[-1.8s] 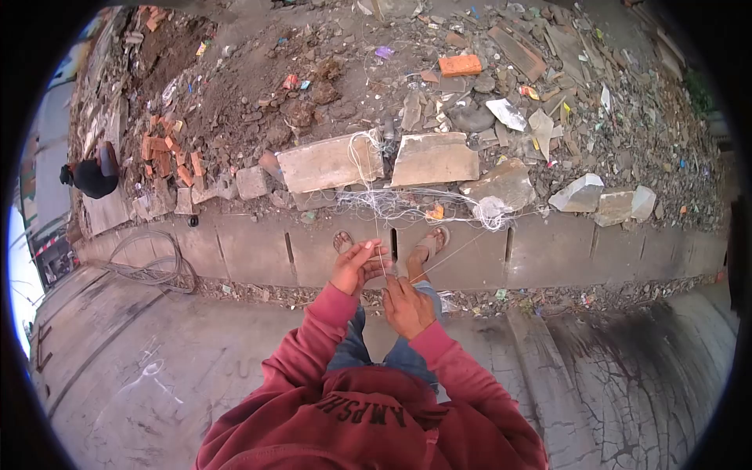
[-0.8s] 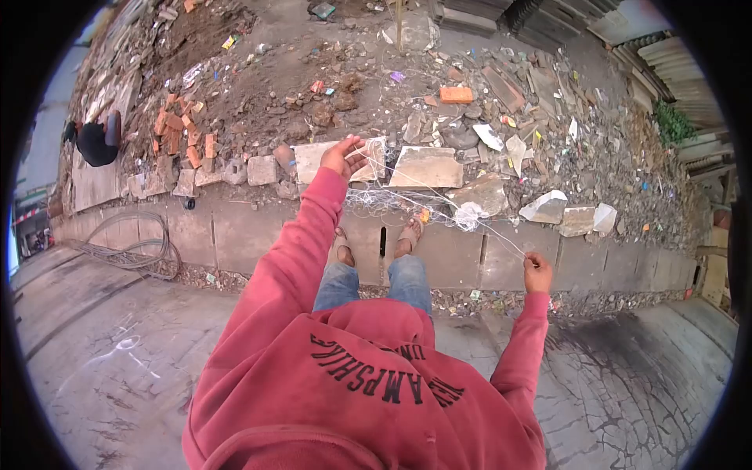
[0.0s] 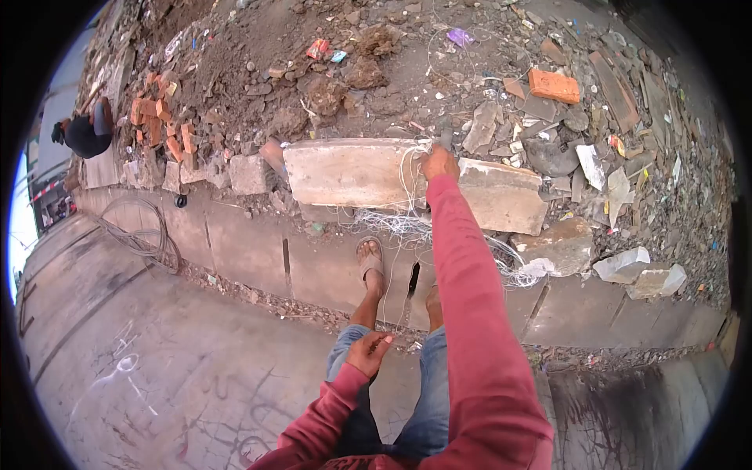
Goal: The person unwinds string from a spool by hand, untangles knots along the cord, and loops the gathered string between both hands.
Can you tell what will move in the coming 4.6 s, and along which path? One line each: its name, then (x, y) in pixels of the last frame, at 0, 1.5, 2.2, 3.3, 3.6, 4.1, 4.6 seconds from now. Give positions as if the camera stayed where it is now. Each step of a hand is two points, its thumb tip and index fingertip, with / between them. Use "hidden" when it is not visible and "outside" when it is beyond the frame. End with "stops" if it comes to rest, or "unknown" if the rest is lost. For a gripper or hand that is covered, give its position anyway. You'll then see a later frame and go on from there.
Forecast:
white string: (407, 206) (382, 330) (398, 238) outside outside outside outside
gray tube spool: (444, 136) (444, 136) (439, 157) outside outside outside outside
left hand: (389, 339)/(390, 336) (367, 265)/(356, 255) (391, 284)/(390, 274) outside unknown
right hand: (424, 154)/(436, 148) (358, 408)/(354, 399) (435, 171)/(443, 164) outside outside outside outside

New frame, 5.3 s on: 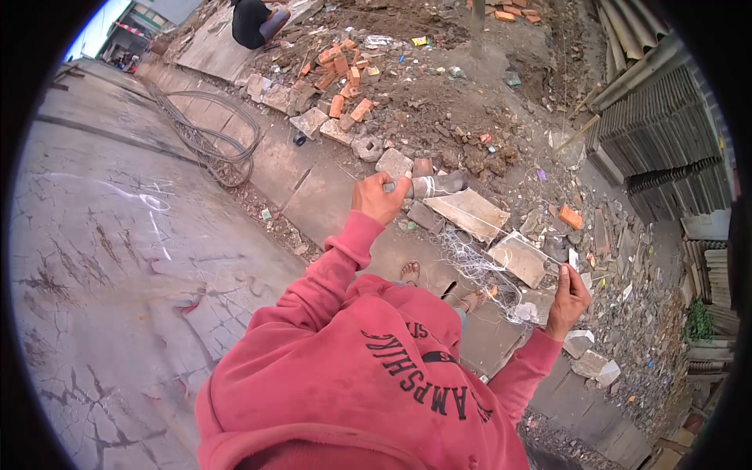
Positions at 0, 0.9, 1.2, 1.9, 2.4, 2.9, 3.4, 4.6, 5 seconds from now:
white string: (493, 226) (475, 222) (493, 253) (491, 281) (516, 293) (528, 301) (482, 248) (529, 330) (536, 278)
gray tube spool: (425, 186) (358, 151) (363, 172) (322, 159) (302, 123) (276, 91) (503, 178) hidden hidden
left hand: (405, 178)/(389, 189) (339, 156)/(355, 173) (331, 155)/(326, 167) (296, 119)/(301, 137) (271, 109)/(277, 125) (283, 80)/(294, 87) (467, 117)/(469, 144) (519, 339)/(510, 332) (445, 75)/(444, 91)
right hand: (564, 269)/(563, 265) (582, 293)/(579, 289) (611, 327)/(611, 323) (623, 370)/(621, 373) (620, 411)/(617, 413) (618, 419)/(615, 423) (478, 232)/(505, 193) (518, 329)/(518, 328) (543, 368)/(546, 363)

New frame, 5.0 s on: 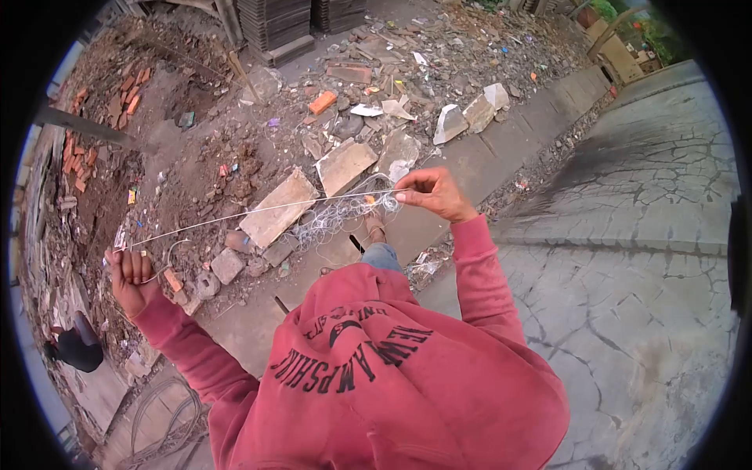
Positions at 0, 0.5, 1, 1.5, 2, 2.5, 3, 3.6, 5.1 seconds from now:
white string: (276, 207) (255, 274) (168, 305) (206, 368) (190, 370) (180, 385) (173, 387) (170, 374) (168, 352)
left hand: (110, 255)/(119, 261) (103, 384)/(109, 396) (153, 351)/(157, 341) outside (193, 387)/(190, 379) (180, 396)/(180, 390) (172, 395)/(171, 385) (167, 382)/(167, 374) (164, 357)/(161, 344)
right hand: (401, 199)/(398, 193) (336, 183)/(334, 177) (195, 279)/(190, 270) (240, 290)/(241, 287) (191, 366)/(188, 363) (182, 382)/(178, 377) (175, 384)/(171, 381) (171, 368)/(167, 364) (167, 345)/(164, 347)

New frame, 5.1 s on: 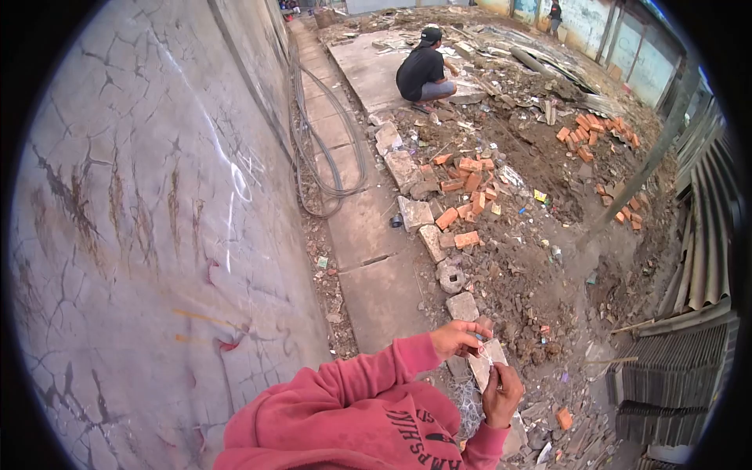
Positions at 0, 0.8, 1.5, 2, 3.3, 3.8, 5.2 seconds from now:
white string: (484, 355) (487, 347) (494, 320) (502, 323) (497, 347) (543, 412) (538, 395)
left hand: (480, 344)/(488, 337) (474, 311)/(468, 312) (420, 205)/(414, 200) (383, 170)/(392, 181) (296, 125)/(290, 131) (467, 311)/(476, 296) (523, 399)/(541, 384)
right hand: (496, 368)/(496, 365) (514, 375)/(515, 371) (555, 399)/(558, 395) (564, 405)/(567, 401) (585, 441)/(590, 439) (551, 418)/(552, 415) (544, 409)/(540, 406)

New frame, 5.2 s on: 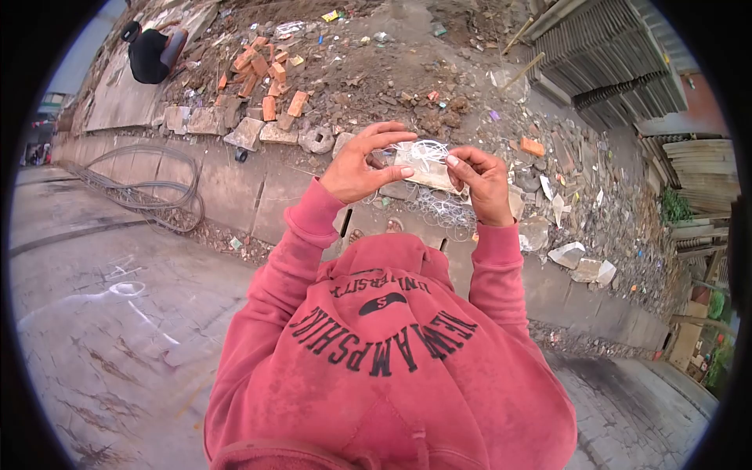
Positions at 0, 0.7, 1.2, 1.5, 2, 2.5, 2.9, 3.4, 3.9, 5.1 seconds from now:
white string: (429, 153) (436, 157) (437, 135) (449, 126) (408, 98) (437, 111) (434, 113) (399, 110) (363, 127) (421, 132)
left hand: (411, 173)/(414, 141) (423, 162)/(428, 158) (389, 123)/(394, 122) (377, 109)/(383, 105) (348, 45)/(359, 46) (375, 93)/(347, 56) (420, 111)/(424, 107) (386, 103)/(389, 102) (346, 118)/(351, 111) (401, 157)/(402, 156)
right hand: (452, 159)/(446, 160) (437, 166)/(443, 159) (484, 152)/(479, 151) (515, 141)/(508, 136) (417, 132)/(414, 112) (444, 129)/(437, 130) (480, 119)/(472, 118) (403, 120)/(407, 105) (378, 131)/(380, 124) (447, 107)/(446, 107)

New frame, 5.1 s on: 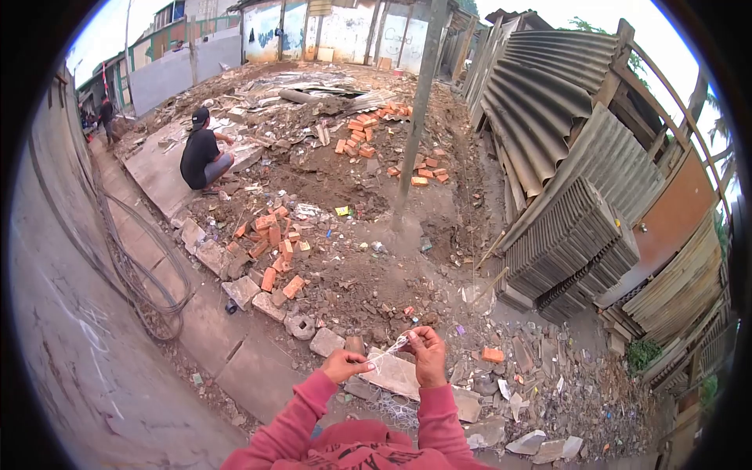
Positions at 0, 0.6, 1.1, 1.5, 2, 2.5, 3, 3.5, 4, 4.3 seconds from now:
white string: (390, 349) (385, 333) (355, 339) (328, 350) (324, 357) (314, 347) (304, 337) (298, 327) (308, 328) (316, 325)
left hand: (372, 365)/(373, 363) (360, 344)/(362, 342) (306, 331)/(309, 333) (230, 334)/(231, 338) (319, 359)/(320, 355) (313, 350)/(315, 347) (297, 338)/(300, 332) (293, 322)/(298, 314) (296, 319)/(301, 312) (304, 341)/(311, 334)
right hand: (411, 333)/(411, 333) (408, 320)/(411, 317) (383, 341)/(380, 342) (388, 345)/(388, 344) (330, 362)/(329, 355) (312, 353)/(318, 349) (308, 341)/(310, 343) (301, 331)/(304, 334) (338, 328)/(334, 327) (327, 317)/(331, 312)

